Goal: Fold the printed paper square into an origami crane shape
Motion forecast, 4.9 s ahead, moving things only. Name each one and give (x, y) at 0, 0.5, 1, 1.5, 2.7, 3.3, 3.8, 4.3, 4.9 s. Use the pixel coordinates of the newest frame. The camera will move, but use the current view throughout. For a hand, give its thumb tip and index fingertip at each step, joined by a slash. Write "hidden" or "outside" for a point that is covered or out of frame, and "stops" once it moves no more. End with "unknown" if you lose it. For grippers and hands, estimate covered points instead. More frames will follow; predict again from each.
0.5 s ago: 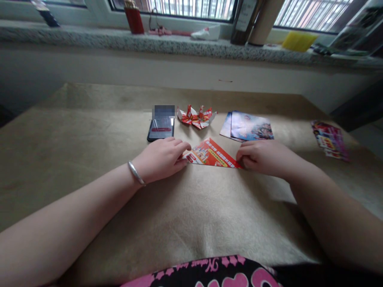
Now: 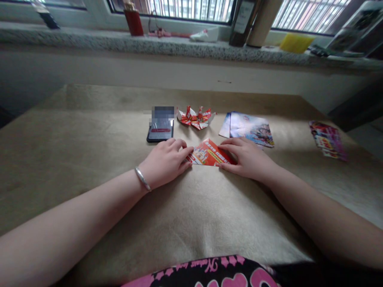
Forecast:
printed paper square: (208, 155) (206, 157) (207, 156) (212, 153) (210, 154) (208, 161) (204, 162) stops
left hand: (192, 162)/(192, 150) (195, 167)/(197, 144) (193, 166)/(202, 141) (187, 154)/(202, 140) (192, 159)/(196, 160) (187, 165)/(190, 169) (184, 160)/(187, 163) (188, 167)/(189, 162) (188, 184)/(200, 161)
right hand: (219, 165)/(218, 148) (216, 168)/(213, 149) (219, 163)/(212, 146) (222, 148)/(219, 150) (221, 148)/(221, 150) (227, 149)/(231, 154) (225, 156)/(230, 159) (222, 158)/(217, 152) (225, 174)/(210, 159)

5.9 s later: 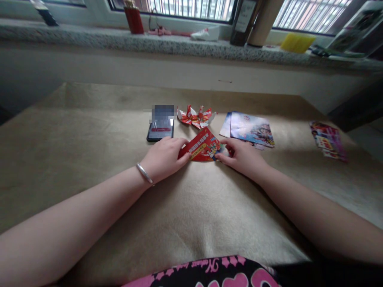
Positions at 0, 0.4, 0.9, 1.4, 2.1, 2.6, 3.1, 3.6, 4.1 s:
left hand: (190, 154)/(187, 148) (181, 153)/(186, 148) (186, 152)/(186, 150) (182, 160)/(193, 162) (189, 170)/(188, 170) (193, 173)/(190, 170) (200, 165)/(192, 172) (193, 158)/(188, 160) (191, 155)/(185, 158)
right hand: (217, 156)/(217, 146) (226, 156)/(218, 145) (225, 152)/(222, 148) (224, 164)/(221, 166) (220, 169)/(218, 170) (219, 167)/(218, 169) (219, 170)/(215, 169) (219, 164)/(215, 163) (215, 163)/(207, 162)

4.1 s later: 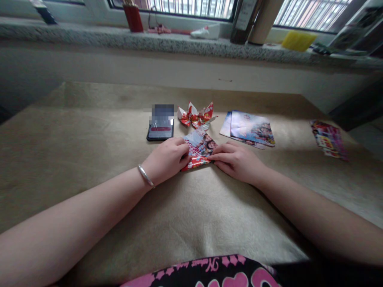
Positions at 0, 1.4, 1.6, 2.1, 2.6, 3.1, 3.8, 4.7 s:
left hand: (191, 155)/(185, 158) (187, 153)/(186, 154) (191, 154)/(189, 158) (195, 165)/(188, 163) (192, 161)/(189, 159) (191, 163)/(187, 161) (193, 164)/(192, 157) (195, 163)/(198, 155)

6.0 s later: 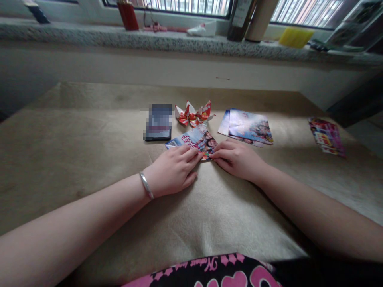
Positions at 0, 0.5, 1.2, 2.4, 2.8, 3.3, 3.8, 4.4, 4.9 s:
left hand: (199, 174)/(202, 156) (199, 177)/(205, 158) (198, 173)/(207, 162) stops
right hand: (215, 159)/(211, 160) (214, 160)/(212, 161) (216, 162)/(208, 163) (231, 159)/(219, 163) (236, 157)/(223, 162) (240, 155)/(231, 162) (237, 155)/(229, 159) (222, 165)/(209, 165) (222, 165)/(209, 166)

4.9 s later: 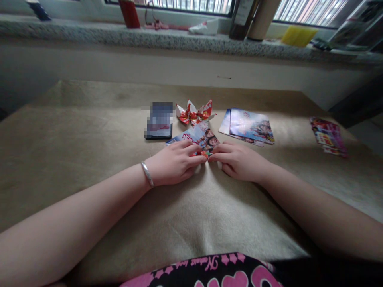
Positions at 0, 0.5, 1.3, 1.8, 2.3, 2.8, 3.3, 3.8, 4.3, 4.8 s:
printed paper square: (200, 142) (200, 143) (201, 145) (201, 145) (204, 145) (201, 142) (201, 146) (200, 147) (201, 145) (210, 153)
left hand: (196, 167)/(206, 161) (190, 166)/(201, 164) (184, 164)/(188, 171) (179, 164)/(183, 170) (178, 165)/(183, 171) (190, 172)/(198, 165) (178, 166)/(184, 171) (175, 167)/(176, 174) (184, 167)/(195, 164) (186, 166)/(197, 165)
right hand: (223, 163)/(209, 164) (224, 163)/(210, 164) (226, 163)/(212, 163) (227, 163)/(213, 163) (228, 164)/(216, 164) (216, 166)/(201, 164) (232, 161)/(216, 166) (243, 156)/(231, 163) (246, 155)/(235, 163) (243, 149)/(234, 155)

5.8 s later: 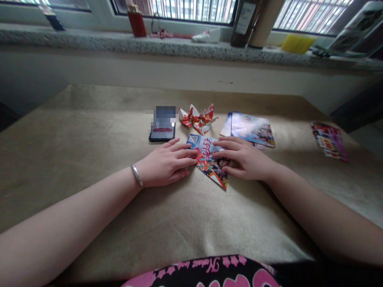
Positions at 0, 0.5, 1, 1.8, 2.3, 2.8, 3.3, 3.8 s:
left hand: (189, 171)/(199, 164) (188, 162)/(193, 152) (190, 171)/(191, 154) (192, 169)/(199, 163) (191, 167)/(191, 168) (188, 166)/(198, 164) (189, 169)/(201, 164) (191, 172)/(202, 165)
right hand: (224, 166)/(213, 158) (222, 175)/(213, 163) (220, 175)/(214, 168) (220, 172)/(217, 175) (217, 158)/(219, 161) (218, 153)/(218, 156) (221, 155)/(224, 159) (219, 155)/(222, 157)

